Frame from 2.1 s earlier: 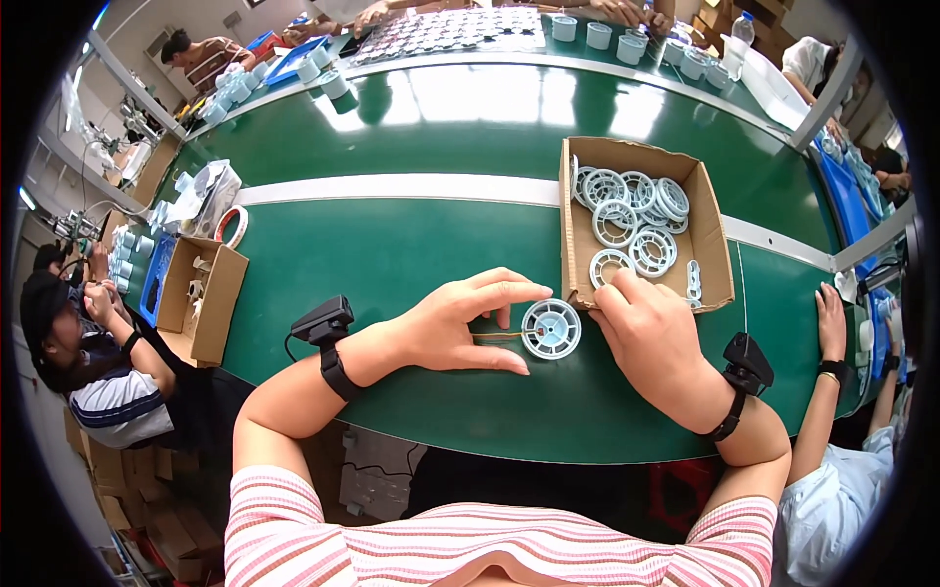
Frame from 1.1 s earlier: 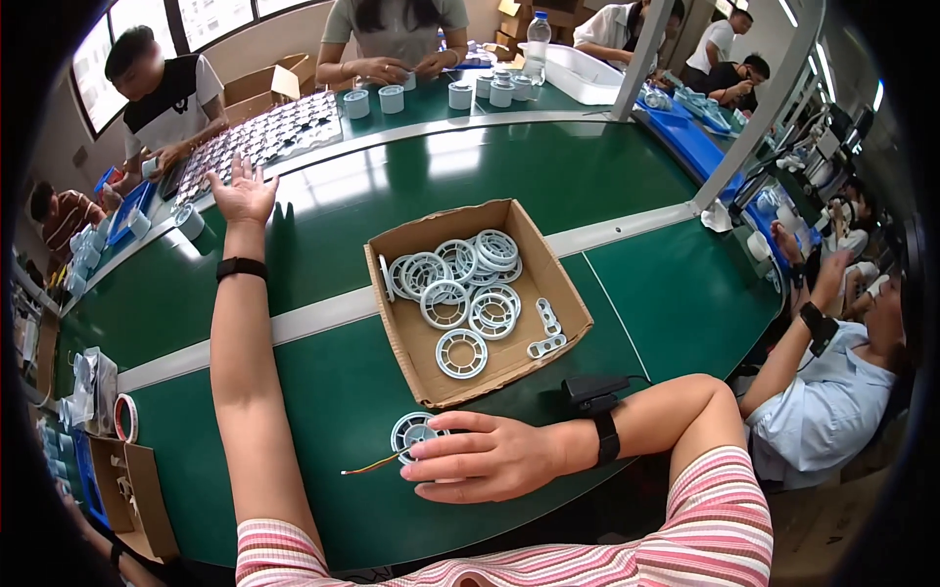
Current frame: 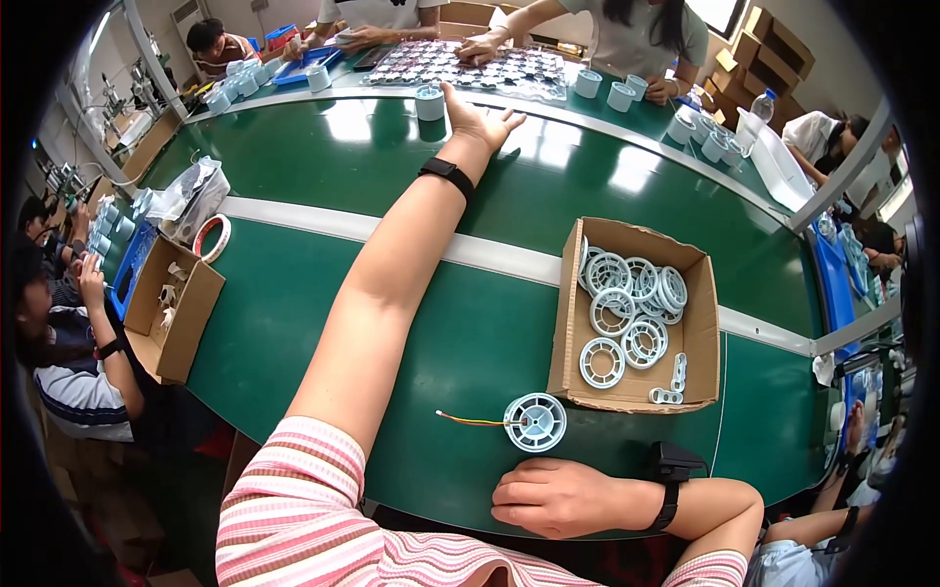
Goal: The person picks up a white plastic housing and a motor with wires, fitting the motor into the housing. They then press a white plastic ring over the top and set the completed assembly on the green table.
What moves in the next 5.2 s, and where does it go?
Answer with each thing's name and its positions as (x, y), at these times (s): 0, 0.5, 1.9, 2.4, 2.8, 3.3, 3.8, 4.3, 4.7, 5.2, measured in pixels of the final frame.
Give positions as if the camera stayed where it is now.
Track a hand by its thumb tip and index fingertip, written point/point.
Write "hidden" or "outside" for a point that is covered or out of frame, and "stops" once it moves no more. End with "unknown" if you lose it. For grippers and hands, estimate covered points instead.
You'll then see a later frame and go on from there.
bunch of wired motors: hidden hidden (424, 243) (444, 309) stops
round motor with red wire: hidden hidden (545, 177) (545, 177) (586, 182) (491, 199) (560, 421) (534, 431) (530, 434) (517, 396)
left hand: (432, 81)/(476, 101) (434, 74)/(472, 81) (434, 178)/(455, 208) (498, 236)/(480, 207) (579, 184)/(602, 175) (467, 181)/(487, 179) (517, 400)/(544, 385) (491, 417)/(515, 400) (489, 430)/(512, 411) (462, 375)/(490, 361)
right hand: (515, 517)/(495, 511) (519, 518)/(499, 510) (509, 502)/(492, 504) (508, 501)/(494, 503) (505, 518)/(498, 513) (514, 512)/(507, 505) (541, 443)/(568, 400) (541, 447)/(554, 421) (549, 442)/(553, 435) (551, 439)/(556, 439)

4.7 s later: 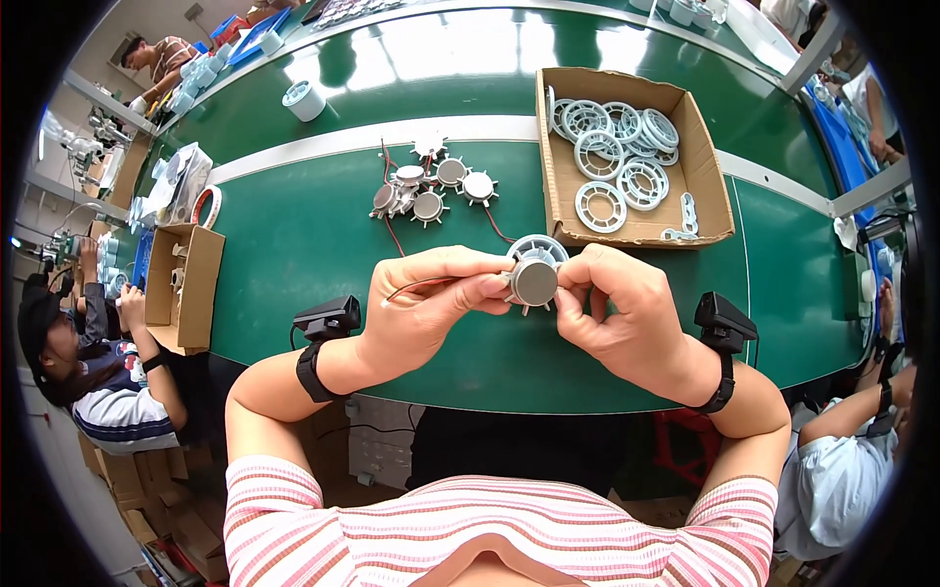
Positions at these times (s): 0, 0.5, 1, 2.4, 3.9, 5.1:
white plastic housing with yellow wire: (538, 252) (538, 252) (538, 252) (538, 252) (516, 295) (679, 303)
round motor with red wire: (533, 282) (508, 240) (528, 280) (495, 248) (525, 294) (700, 300)
left hand: (488, 286)/(509, 261) (448, 232)/(476, 215) (469, 268)/(494, 249) (474, 280)/(491, 256) (498, 305)/(492, 304) (508, 313)/(509, 309)
right hand: (560, 297)/(561, 285) (562, 292)/(566, 289) (532, 407)/(552, 394) (551, 305)/(549, 275) (561, 323)/(542, 297) (700, 332)/(709, 290)

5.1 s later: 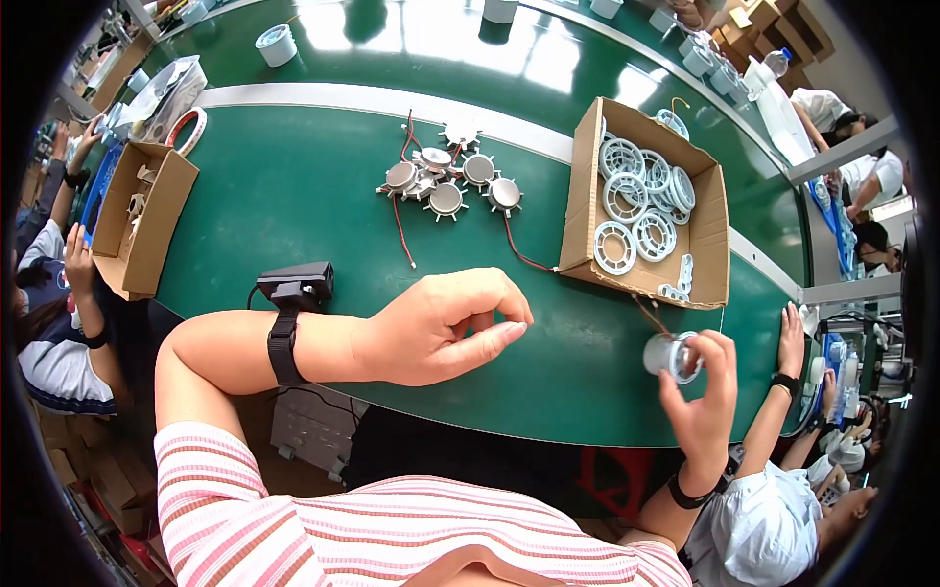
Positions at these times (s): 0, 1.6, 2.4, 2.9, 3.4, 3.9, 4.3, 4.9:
white plastic housing with yellow wire: (671, 357) (768, 363) (768, 363) (768, 363) (768, 363) hidden hidden hidden
white plastic housing with yellow wire: (275, 45) (557, 366) (548, 393) (549, 391) (555, 387) stops
round motor with red wire: (686, 357) (774, 352) (774, 352) (774, 352) hidden hidden hidden hidden
round motor with red wire: (504, 192) (504, 192) (504, 192) (521, 199) (609, 348) (579, 362) (578, 389) (551, 360)
left hand: (512, 332)/(513, 327) (534, 371)/(559, 326) (524, 300)/(502, 295) (498, 224)/(546, 184) (554, 347)/(619, 359) (533, 362)/(560, 352) (533, 388)/(555, 385) (517, 332)/(522, 335)
right hand: (669, 381)/(689, 346) (488, 403)/(574, 330) (511, 389)/(539, 349) (511, 393)/(549, 349) (585, 370)/(624, 323) (567, 391)/(601, 348) (561, 417)/(592, 385) (536, 390)/(564, 367)

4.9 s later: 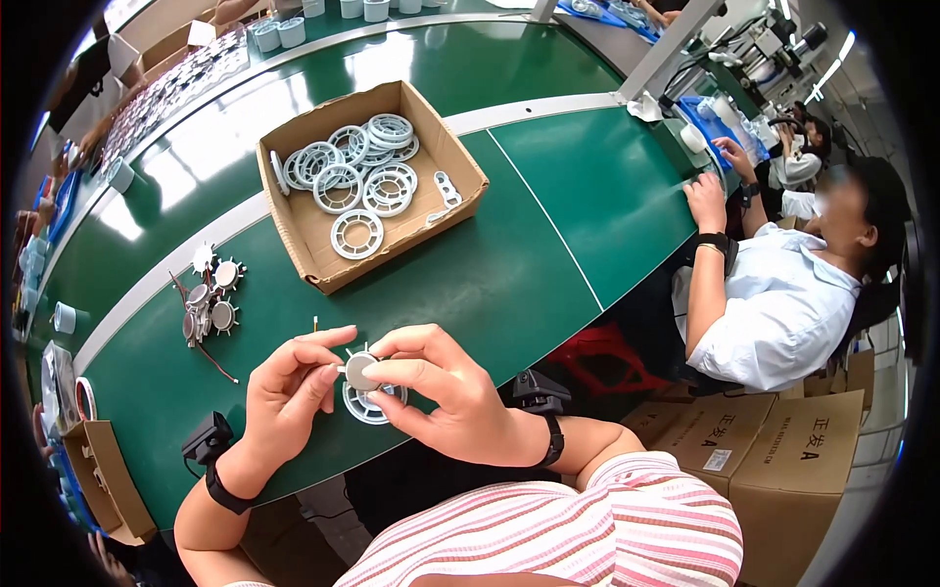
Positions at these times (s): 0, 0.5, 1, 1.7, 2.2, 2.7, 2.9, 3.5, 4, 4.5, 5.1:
white plastic housing with yellow wire: (373, 398) (373, 398) (373, 398) (359, 362) (362, 360) (364, 362) (363, 361) (344, 369) (346, 365) (344, 366) (376, 356)
left hand: (329, 369)/(337, 367) (332, 370)/(337, 363) (332, 366)/(336, 363) (340, 363)/(346, 362) (344, 363)/(347, 363) (372, 384)/(367, 332) (382, 392)/(373, 320) (372, 384)/(358, 338) (364, 386)/(358, 352) (365, 388)/(355, 348) (375, 396)/(357, 328)
right hand: (379, 400)/(363, 372) (382, 385)/(371, 365) (381, 373)/(367, 342) (400, 370)/(375, 343) (401, 368)/(378, 342) (400, 372)/(378, 352) (395, 374)/(375, 353) (388, 388)/(381, 370) (389, 377)/(388, 371) (392, 357)/(384, 346) (400, 376)/(362, 339)

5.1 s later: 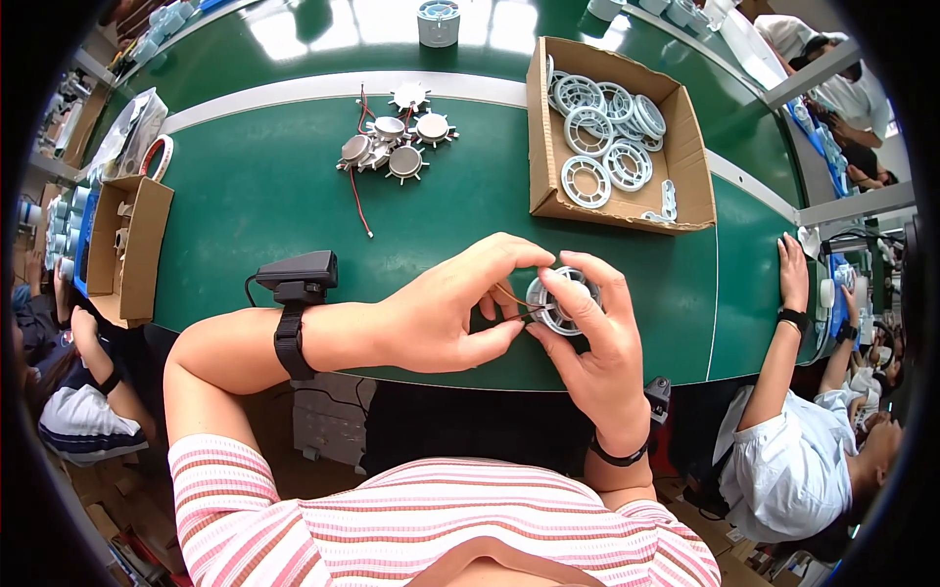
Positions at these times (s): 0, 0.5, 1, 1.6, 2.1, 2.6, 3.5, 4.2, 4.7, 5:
white plastic housing with yellow wire: (562, 301) (738, 274) (749, 280) hidden hidden hidden hidden hidden hidden hidden
white plastic housing with yellow wire: (438, 23) (438, 23) (513, 34) (445, 100) (385, 61) (482, 269) (495, 310) (505, 305) (507, 307) (499, 309)
round motor with red wire: (354, 148) (354, 148) (354, 148) (354, 148) (354, 148) (354, 148) (354, 148) (358, 138) (371, 137) (384, 126)
cardboard box of plastic rings: (615, 136) (615, 136) (615, 136) (605, 163) (601, 170) (608, 145) stops
left hand: (515, 332)/(550, 263) (495, 107)/(501, 62) (509, 36)/(508, 24) (437, 104)/(432, 94) (374, 91)/(380, 80) (450, 291)/(472, 277) (456, 279)/(444, 270) (349, 161)/(341, 136) (355, 172)/(350, 145) (343, 138)/(355, 127)
right hand: (541, 328)/(546, 276) (702, 292)/(728, 269) (598, 320)/(600, 309) (602, 328)/(609, 316) (606, 290)/(612, 274) (520, 307)/(546, 214) (477, 313)/(480, 282) (484, 309)/(487, 294) (494, 305)/(493, 286) (484, 310)/(484, 281)

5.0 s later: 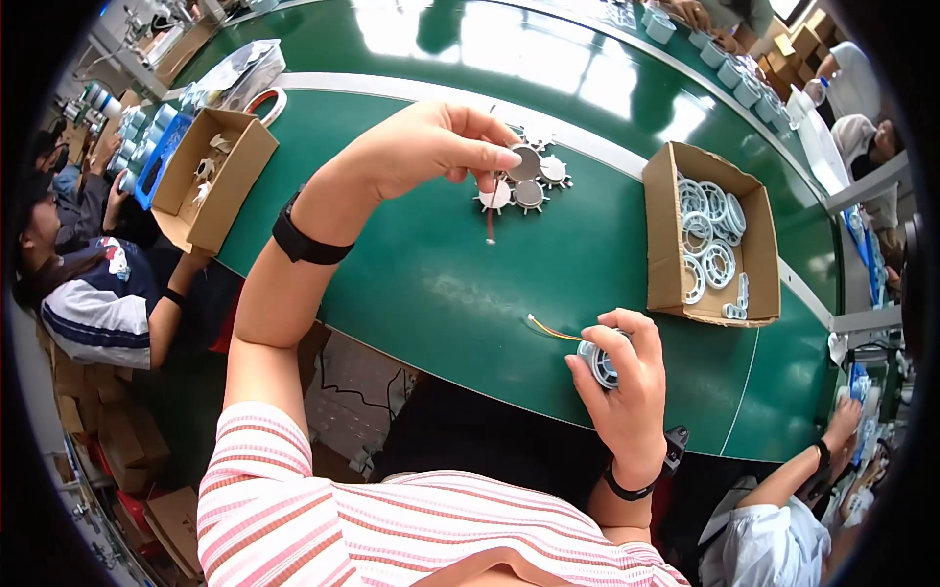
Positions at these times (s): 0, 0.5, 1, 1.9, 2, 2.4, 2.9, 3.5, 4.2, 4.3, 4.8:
white plastic housing with yellow wire: (601, 361) (607, 360) (607, 360) (607, 360) (607, 360) (608, 359) (610, 358) (712, 374) (781, 373) (781, 373) hidden
bunch of wired motors: (526, 175) (526, 175) (526, 175) (526, 175) (526, 175) (526, 175) (526, 175) (526, 175) (526, 175) (526, 175) (589, 213)
round motor with red wire: (523, 163) (648, 339) (637, 363) (630, 355) (625, 358) (620, 359) (616, 359) (723, 377) hidden hidden hidden
left hand: (513, 167)/(518, 159) (589, 339)/(634, 319) (568, 347)/(597, 335) (576, 336)/(583, 325) (574, 342)/(576, 333) (573, 348)/(570, 344) (563, 363)/(592, 341) (568, 377)/(622, 352) (561, 187)/(570, 173) (534, 139)/(536, 120) (624, 199)/(613, 166)
right hand: (581, 359)/(595, 333) (613, 351)/(639, 314) (618, 375)/(656, 345) (616, 378)/(632, 351) (614, 383)/(627, 357) (608, 385)/(617, 359) (598, 389)/(612, 359) (694, 391)/(720, 373) (717, 323)/(727, 316) (712, 321)/(722, 318) (717, 321)/(730, 318)

